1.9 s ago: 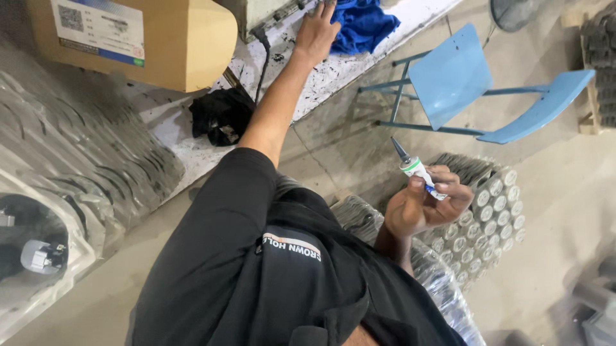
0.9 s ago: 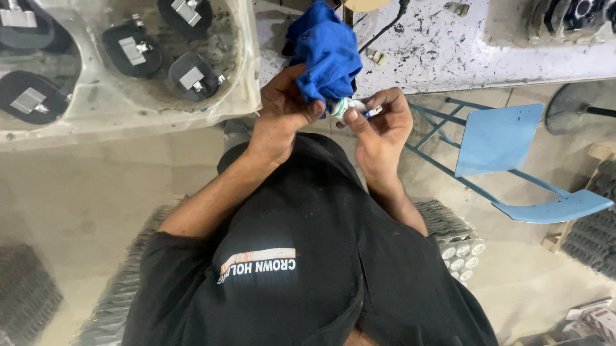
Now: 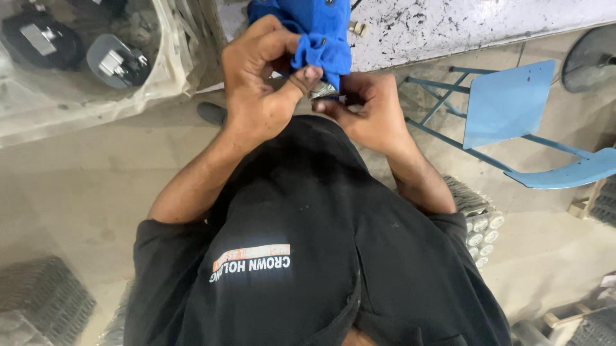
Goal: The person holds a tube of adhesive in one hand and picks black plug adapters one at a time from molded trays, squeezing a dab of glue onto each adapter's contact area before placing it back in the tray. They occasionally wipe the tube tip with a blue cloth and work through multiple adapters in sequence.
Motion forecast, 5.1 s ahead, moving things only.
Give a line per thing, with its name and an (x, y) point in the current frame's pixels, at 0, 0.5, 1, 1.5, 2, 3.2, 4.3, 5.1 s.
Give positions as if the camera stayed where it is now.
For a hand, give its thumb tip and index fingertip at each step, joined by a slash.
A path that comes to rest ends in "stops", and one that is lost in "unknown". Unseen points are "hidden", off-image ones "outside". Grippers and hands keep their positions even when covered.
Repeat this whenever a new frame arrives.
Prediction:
white adhesive tube with dark nozzle: (324, 90) (323, 97) (323, 107) (323, 122) (325, 134) (339, 156) (369, 100) (407, 84)
blue cloth: (316, 37) (321, 49) (326, 58) (332, 81) (316, 98) (342, 135) (358, 74) (398, 25)
left hand: (314, 65)/(310, 53) (318, 64)/(316, 57) (320, 74)/(318, 67) (320, 95)/(319, 89) (315, 93)/(308, 93) (316, 130)/(317, 105) (336, 90)/(328, 85) (391, 29)/outside
right hand: (321, 103)/(325, 92) (315, 107)/(311, 107) (331, 96)/(319, 108) (326, 137)/(310, 130) (322, 160)/(310, 139) (349, 172)/(350, 162) (358, 104)/(384, 92) (412, 92)/(416, 70)

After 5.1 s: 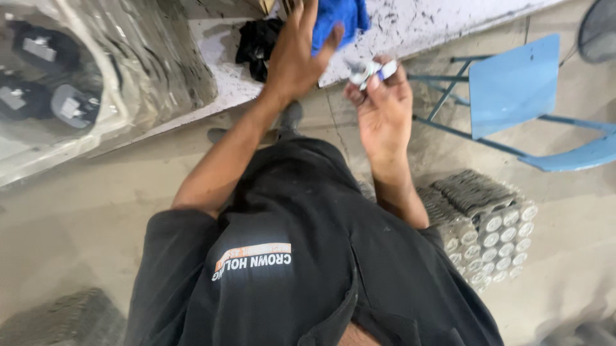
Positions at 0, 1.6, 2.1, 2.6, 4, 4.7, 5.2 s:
white adhesive tube with dark nozzle: (371, 73) outside outside outside outside outside outside
right hand: (376, 80)/(378, 59) outside outside outside outside outside outside

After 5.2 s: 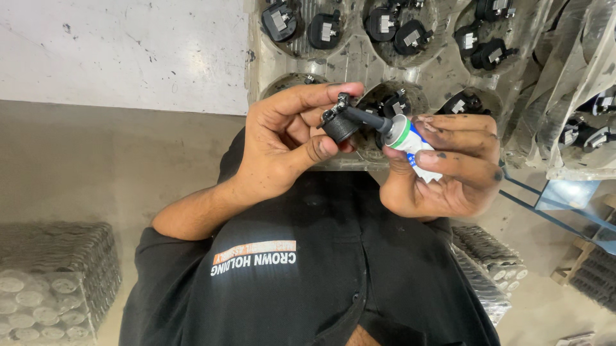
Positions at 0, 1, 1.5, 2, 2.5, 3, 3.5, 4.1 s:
white adhesive tube with dark nozzle: (408, 139) (476, 144) (478, 141) (456, 132) (402, 150) (393, 150) (384, 148) (379, 147)
black plug adapter: hidden hidden hidden outside (307, 103) (322, 107) (318, 111) (311, 108)
right hand: (380, 140)/(425, 154) (461, 150)/(508, 160) (462, 144)/(511, 155) (435, 137)/(485, 144) (377, 151)/(426, 160) (373, 146)/(413, 163) (367, 145)/(399, 166) (363, 147)/(394, 168)

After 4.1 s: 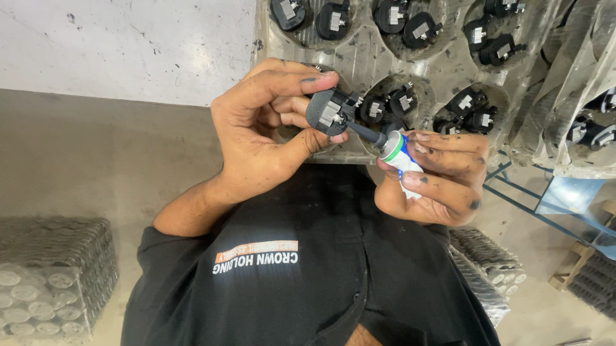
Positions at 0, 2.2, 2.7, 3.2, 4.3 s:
white adhesive tube with dark nozzle: (399, 154) (458, 140) (458, 138) (432, 142) (399, 157)
black plug adapter: hidden hidden hidden outside (340, 115)
right hand: (382, 153)/(417, 177) (436, 142)/(485, 155) (437, 138)/(486, 152) (416, 148)/(465, 149) (386, 149)/(415, 176)

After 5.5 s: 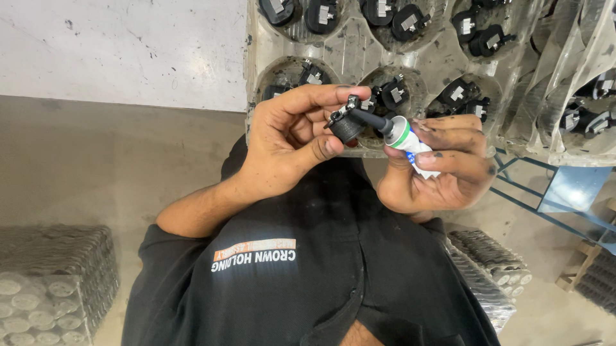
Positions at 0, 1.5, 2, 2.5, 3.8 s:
white adhesive tube with dark nozzle: (405, 138) (464, 131) (467, 129) (461, 125) (383, 147)
black plug adapter: hidden hidden hidden outside (320, 112)
right hand: (384, 138)/(429, 156) (447, 132)/(490, 148) (450, 127)/(495, 144) (442, 126)/(489, 140) (376, 142)/(402, 165)

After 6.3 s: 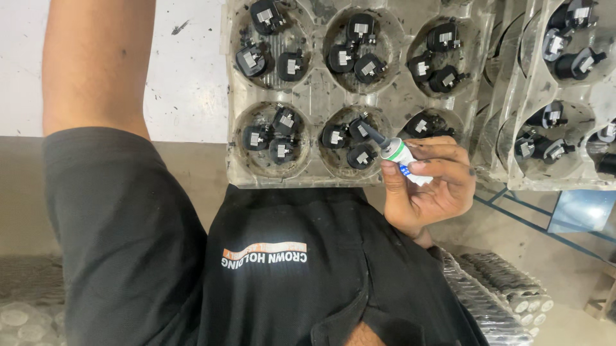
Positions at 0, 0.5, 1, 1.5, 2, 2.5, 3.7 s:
white adhesive tube with dark nozzle: (399, 156) (394, 147) (382, 155) (360, 170) (354, 173) (356, 172) (362, 161)
black plug adapter: hidden hidden (270, 48) (289, 138) (289, 146) (293, 143) (309, 150)
right hand: (385, 157)/(419, 165) (379, 149)/(415, 157) (356, 165)/(402, 170) (339, 174)/(377, 183) (341, 168)/(366, 188) (356, 165)/(368, 186) (351, 157)/(380, 177)

